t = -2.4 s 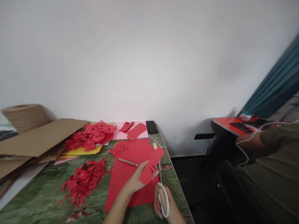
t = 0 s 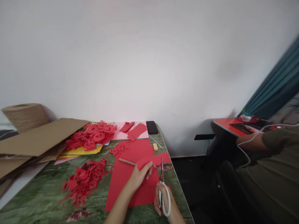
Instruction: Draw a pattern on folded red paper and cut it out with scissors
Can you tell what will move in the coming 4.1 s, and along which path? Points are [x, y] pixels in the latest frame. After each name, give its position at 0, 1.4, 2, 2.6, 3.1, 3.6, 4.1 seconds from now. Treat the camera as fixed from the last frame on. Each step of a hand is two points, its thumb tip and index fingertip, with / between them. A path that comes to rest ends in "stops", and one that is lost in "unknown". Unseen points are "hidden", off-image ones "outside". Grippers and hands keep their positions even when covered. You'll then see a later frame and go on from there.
folded red paper piece: [154, 161] [144, 157] [144, 156] [144, 158] stops
left hand: [152, 161]/[155, 169] [143, 157]/[145, 163] [142, 158]/[142, 164] [142, 158]/[142, 165] stops

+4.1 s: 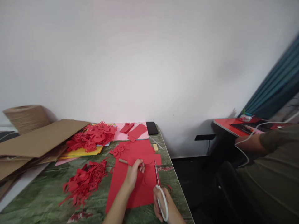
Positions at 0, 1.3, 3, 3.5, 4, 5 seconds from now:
white-handled scissors: [158, 187] [159, 187] [164, 184] [164, 184] [170, 185] [185, 187]
folded red paper piece: [144, 159] [146, 162] [156, 164] [156, 164] [152, 161] [158, 171]
left hand: [142, 160]/[143, 167] [143, 161]/[143, 168] [154, 165]/[153, 175] [154, 165]/[153, 175] [150, 161]/[148, 173] [154, 168]/[150, 177]
right hand: [156, 188]/[154, 199] [156, 187]/[155, 199] [159, 179]/[158, 201] [153, 184]/[149, 185] unknown

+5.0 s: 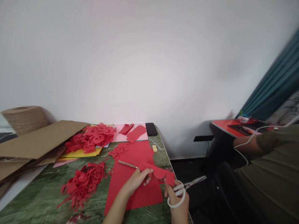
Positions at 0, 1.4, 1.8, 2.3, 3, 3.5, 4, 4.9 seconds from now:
white-handled scissors: [183, 188] [173, 185] [180, 188] [161, 189] [156, 190] stops
folded red paper piece: [157, 172] [152, 163] [158, 166] [152, 156] stops
left hand: [153, 169]/[149, 178] [143, 158]/[152, 154] [152, 167]/[152, 165] [143, 157]/[147, 159] stops
right hand: [164, 180]/[166, 191] [157, 183]/[157, 177] [163, 181]/[165, 170] [158, 187]/[152, 199] [151, 191]/[150, 209] [152, 189]/[150, 211] [152, 189]/[151, 210] [151, 189]/[152, 212]

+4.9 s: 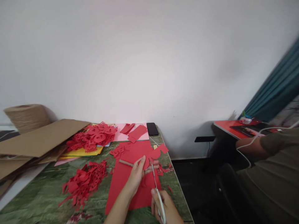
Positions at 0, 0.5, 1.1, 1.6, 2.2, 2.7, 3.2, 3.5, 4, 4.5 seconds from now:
folded red paper piece: [154, 154] [153, 156] [152, 159] [153, 160] [153, 161] [152, 161] [152, 160] [152, 160] [151, 157] [150, 155]

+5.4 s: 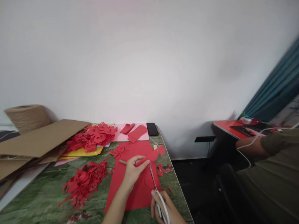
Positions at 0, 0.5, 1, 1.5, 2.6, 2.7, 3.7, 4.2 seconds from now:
white-handled scissors: [156, 190] [156, 190] [156, 190] [160, 189] [163, 187] [163, 187] [158, 189] [159, 189]
folded red paper piece: [151, 156] [151, 156] [151, 155] [150, 155] [145, 156] [145, 156] [139, 159] [141, 160]
left hand: [149, 161]/[146, 158] [149, 161]/[147, 158] [149, 160]/[146, 157] [147, 159]/[145, 156] [141, 157]/[140, 158] [141, 156]/[140, 158] [151, 160]/[149, 169] [154, 163]/[151, 171]
right hand: [153, 191]/[153, 218] [153, 189]/[154, 211] [154, 189]/[153, 204] [156, 188]/[151, 207] [160, 185]/[151, 200] [160, 186]/[151, 200] [154, 188]/[152, 210] [156, 187]/[152, 211]

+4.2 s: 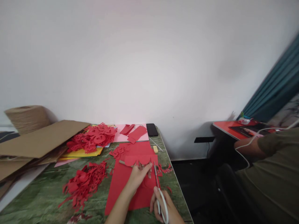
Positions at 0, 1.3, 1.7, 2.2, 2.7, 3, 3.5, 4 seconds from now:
left hand: [154, 164]/[151, 171] [154, 163]/[151, 172] [157, 165]/[153, 176] [156, 165]/[152, 175] [157, 166]/[153, 176] [156, 165]/[153, 175] [151, 162]/[151, 161] [149, 160]/[149, 163]
right hand: [156, 187]/[151, 212] [155, 188]/[152, 207] [158, 187]/[153, 203] [156, 187]/[154, 205] [158, 186]/[154, 206] [156, 186]/[154, 206] [156, 188]/[153, 210] [155, 188]/[153, 211]

